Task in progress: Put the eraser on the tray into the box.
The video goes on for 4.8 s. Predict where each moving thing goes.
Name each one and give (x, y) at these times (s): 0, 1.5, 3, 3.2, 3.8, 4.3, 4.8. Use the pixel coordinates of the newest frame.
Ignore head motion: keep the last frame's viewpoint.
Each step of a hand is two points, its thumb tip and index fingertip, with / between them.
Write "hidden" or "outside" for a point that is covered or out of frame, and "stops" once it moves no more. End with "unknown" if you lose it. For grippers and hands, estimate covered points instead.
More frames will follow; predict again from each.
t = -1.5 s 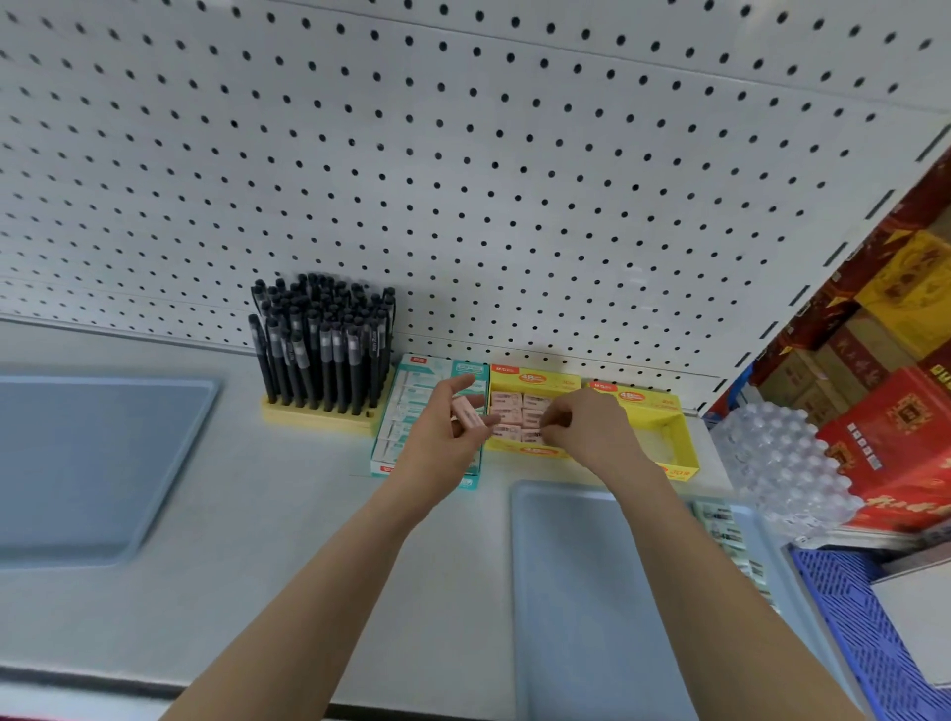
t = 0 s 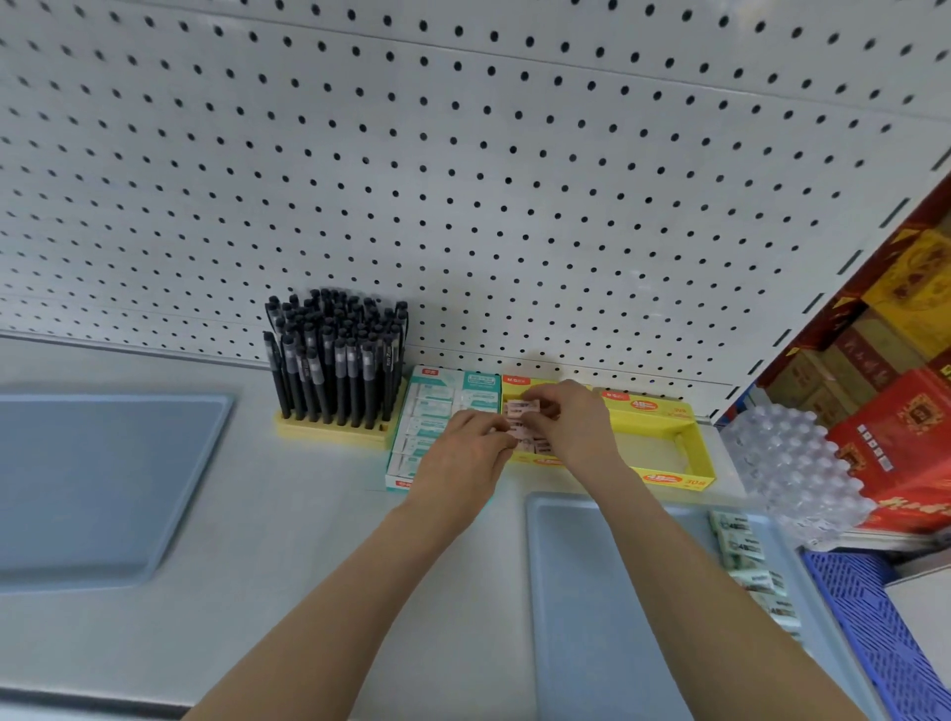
bunch of pale green erasers: (770, 599) (806, 686) (710, 628) (706, 681) (644, 589) (612, 501) (606, 469)
pale green eraser: hidden hidden hidden (699, 605) (660, 519) (666, 434) (612, 425)
left hand: (505, 445)/(510, 445) outside/(776, 606) (684, 604)/(651, 585) (723, 711)/(684, 636) (653, 592)/(643, 563) (630, 506)/(622, 482) (622, 479)/(612, 453)
right hand: (524, 417)/(521, 400) (808, 644)/(767, 599) (715, 615)/(704, 598) (702, 613)/(692, 590) (658, 520)/(660, 509) (677, 427)/(674, 411) (623, 431)/(618, 421)

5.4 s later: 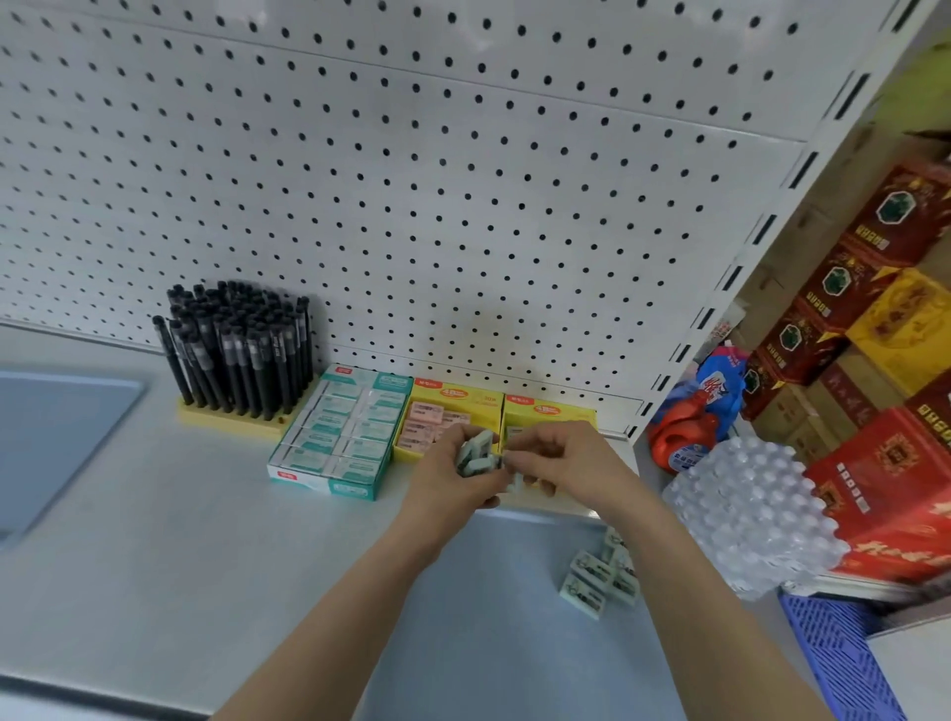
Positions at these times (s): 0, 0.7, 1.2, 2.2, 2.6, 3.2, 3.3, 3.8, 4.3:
bunch of pale green erasers: (478, 455) (470, 468) (467, 468) (470, 472) (476, 477) (470, 478) (470, 477) (476, 473) (452, 456)
pale green eraser: (510, 470) (528, 444) (530, 439) (528, 434) (519, 452) (518, 454) (518, 453) hidden hidden
left hand: (511, 474)/(497, 441) (493, 485)/(491, 451) (493, 486)/(490, 454) (495, 488)/(493, 455) (501, 493)/(500, 463) (494, 495)/(493, 462) (495, 494)/(494, 461) (499, 493)/(479, 438) (483, 445)/(475, 440)
right hand: (507, 453)/(504, 450) (536, 457)/(539, 434) (535, 448)/(526, 432) (530, 445)/(523, 426) (531, 452)/(531, 442) (525, 464)/(528, 448) (525, 458)/(526, 451) (507, 448)/(511, 449) (536, 446)/(530, 432)

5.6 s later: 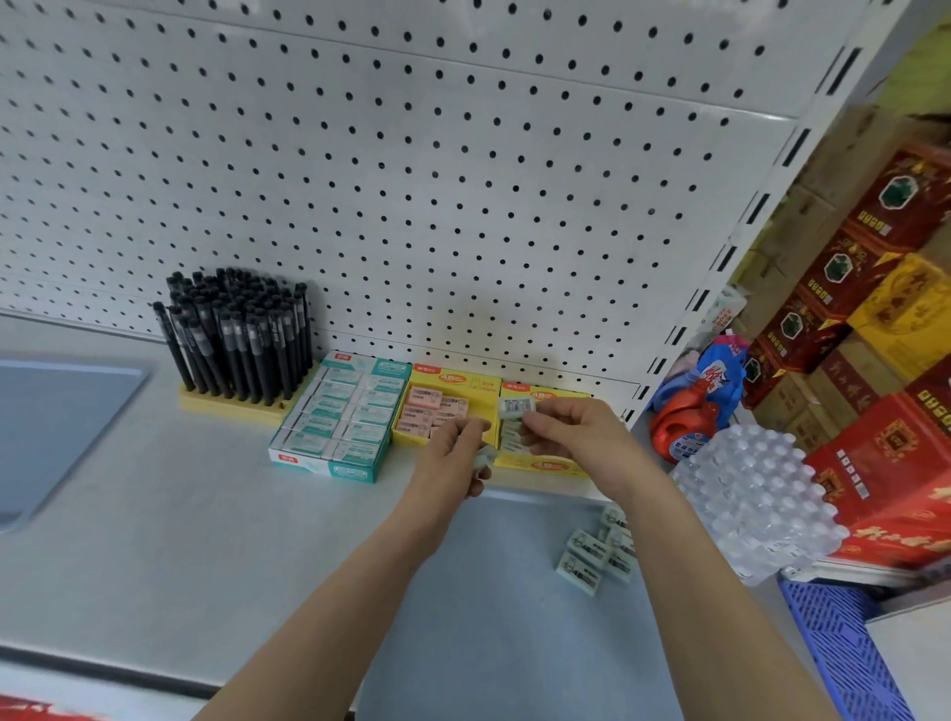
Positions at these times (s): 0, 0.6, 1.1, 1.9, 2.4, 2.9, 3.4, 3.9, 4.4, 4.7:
bunch of pale green erasers: (483, 459) (478, 452) (476, 451) (476, 452) (477, 451) (492, 450) (502, 450) (506, 444) (493, 456) (493, 448)
pale green eraser: (516, 407) (553, 441) (552, 440) (554, 447) (553, 441) hidden hidden hidden hidden hidden
pale green eraser: hidden hidden hidden hidden hidden hidden hidden (517, 434) (562, 405) (569, 426)
left hand: (478, 422)/(493, 426) (478, 451)/(493, 427) (484, 439)/(492, 425) (485, 440)/(493, 426) (483, 442)/(493, 424) (495, 464)/(500, 421) (490, 442)/(492, 418) (506, 441)/(503, 428) (508, 452)/(501, 429) (498, 452)/(498, 424)
right hand: (526, 419)/(519, 419) (579, 437)/(551, 437) (558, 437)/(547, 422) (588, 425)/(558, 429) (566, 437)/(557, 423) (544, 410)/(542, 416) (559, 418)/(553, 405) (543, 428)/(525, 416) (566, 408)/(546, 389) (568, 405)/(560, 402)

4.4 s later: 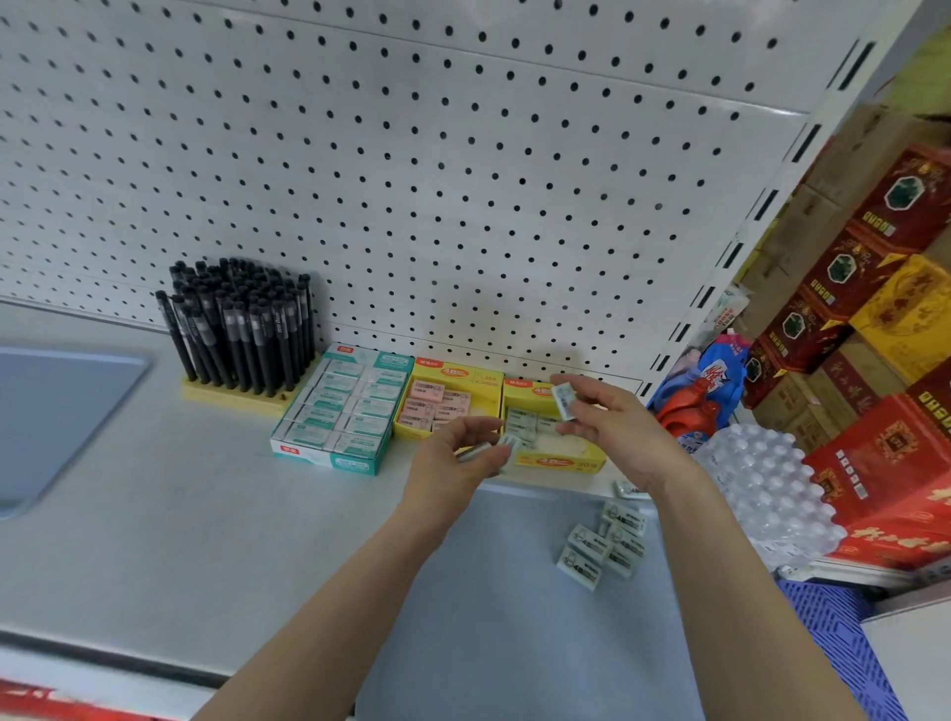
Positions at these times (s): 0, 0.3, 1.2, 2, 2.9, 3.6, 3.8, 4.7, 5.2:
bunch of pale green erasers: (495, 450) (495, 442) (501, 432) (487, 439) hidden hidden hidden hidden hidden
bunch of pale green erasers: (602, 546) (602, 546) (602, 546) (602, 546) (602, 546) (602, 546) (602, 546) (603, 530) (587, 525)
pale green eraser: (565, 400) (571, 422) (549, 436) (547, 443) stops
left hand: (510, 446)/(503, 423) (500, 446)/(500, 418) (498, 434)/(491, 419) (494, 449)/(498, 405) (494, 462)/(508, 441) (494, 459)/(504, 447) (505, 463)/(517, 440) (577, 542)/(557, 514) (575, 505)/(546, 484)
right hand: (568, 403)/(548, 384) (571, 401)/(563, 398) (541, 415)/(545, 415) (556, 446)/(544, 437) (557, 420)/(545, 409) (548, 418)/(532, 414) (635, 424)/(616, 417) (627, 495)/(627, 487) (599, 535)/(602, 519)

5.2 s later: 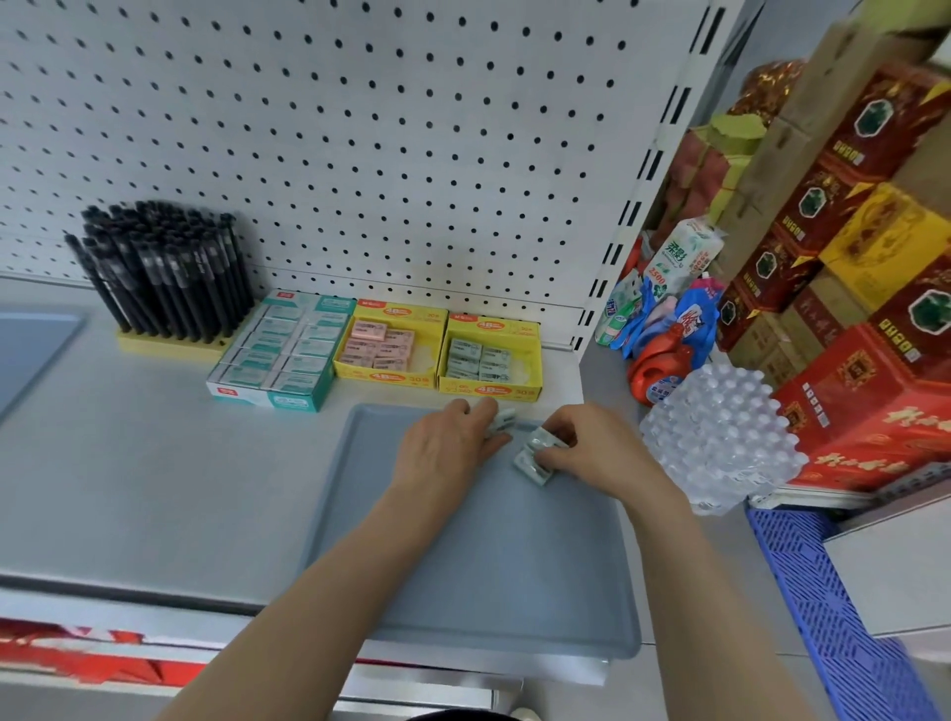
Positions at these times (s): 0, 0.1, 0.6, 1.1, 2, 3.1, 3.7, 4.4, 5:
bunch of pale green erasers: (520, 443) (510, 430) (446, 421) (456, 452) (446, 433) (427, 410) (403, 379) (403, 384) (423, 401)
pale green eraser: hidden hidden (528, 468) (521, 441) (498, 446) (488, 406) (479, 352) (456, 359) hidden
left hand: (510, 425)/(484, 410) (498, 404)/(476, 398) (442, 368)/(470, 390) (471, 455)/(469, 436) (454, 429)/(448, 410) (437, 389)/(435, 387) (408, 390)/(425, 364) (405, 366)/(428, 365) (422, 368)/(444, 374)
right hand: (536, 453)/(540, 439) (532, 452)/(537, 438) (463, 408)/(469, 390) (519, 455)/(519, 439) (500, 354)/(494, 343) (486, 424)/(483, 409) (485, 364)/(474, 335) (459, 367)/(459, 356) (481, 336)/(476, 322)

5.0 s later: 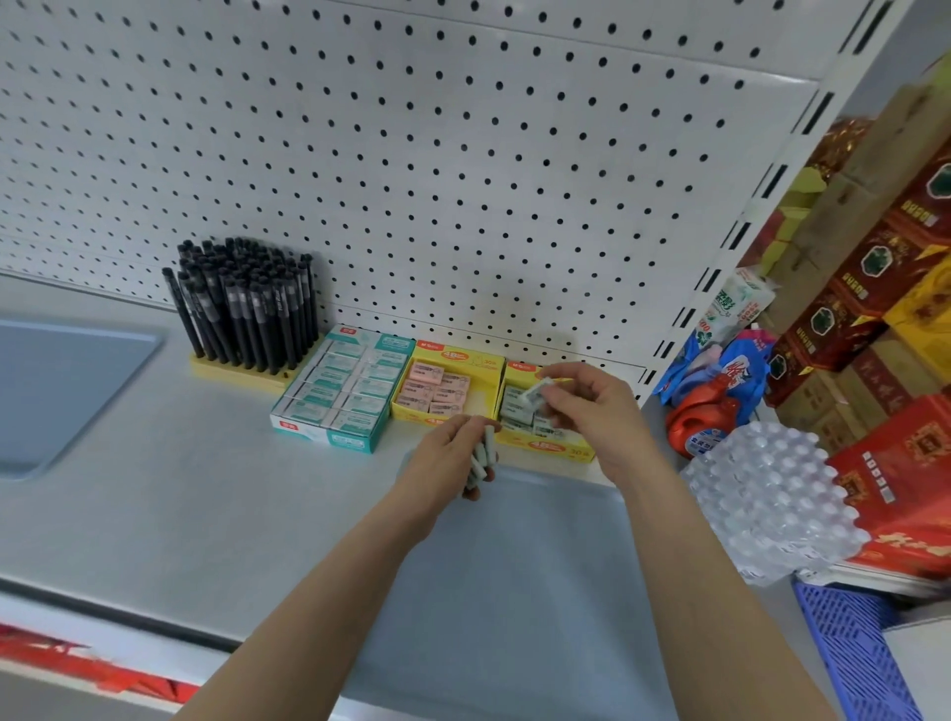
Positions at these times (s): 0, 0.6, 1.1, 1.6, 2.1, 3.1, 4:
bunch of pale green erasers: (483, 456) (474, 434) (467, 507) (480, 488) (486, 507) (501, 420) (481, 408)
pale green eraser: (536, 394) (549, 399) (554, 405) (549, 405) (549, 406) hidden hidden
left hand: (482, 421)/(503, 429) (483, 426)/(488, 417) (485, 551)/(479, 506) (505, 518)/(487, 488) (485, 514)/(498, 493) (510, 434)/(506, 408) (514, 415)/(514, 404)
right hand: (543, 392)/(540, 378) (559, 413)/(557, 389) (560, 415)/(546, 393) (555, 413)/(543, 395) (566, 407)/(547, 404) (532, 401)/(530, 404) (536, 418)/(541, 385)

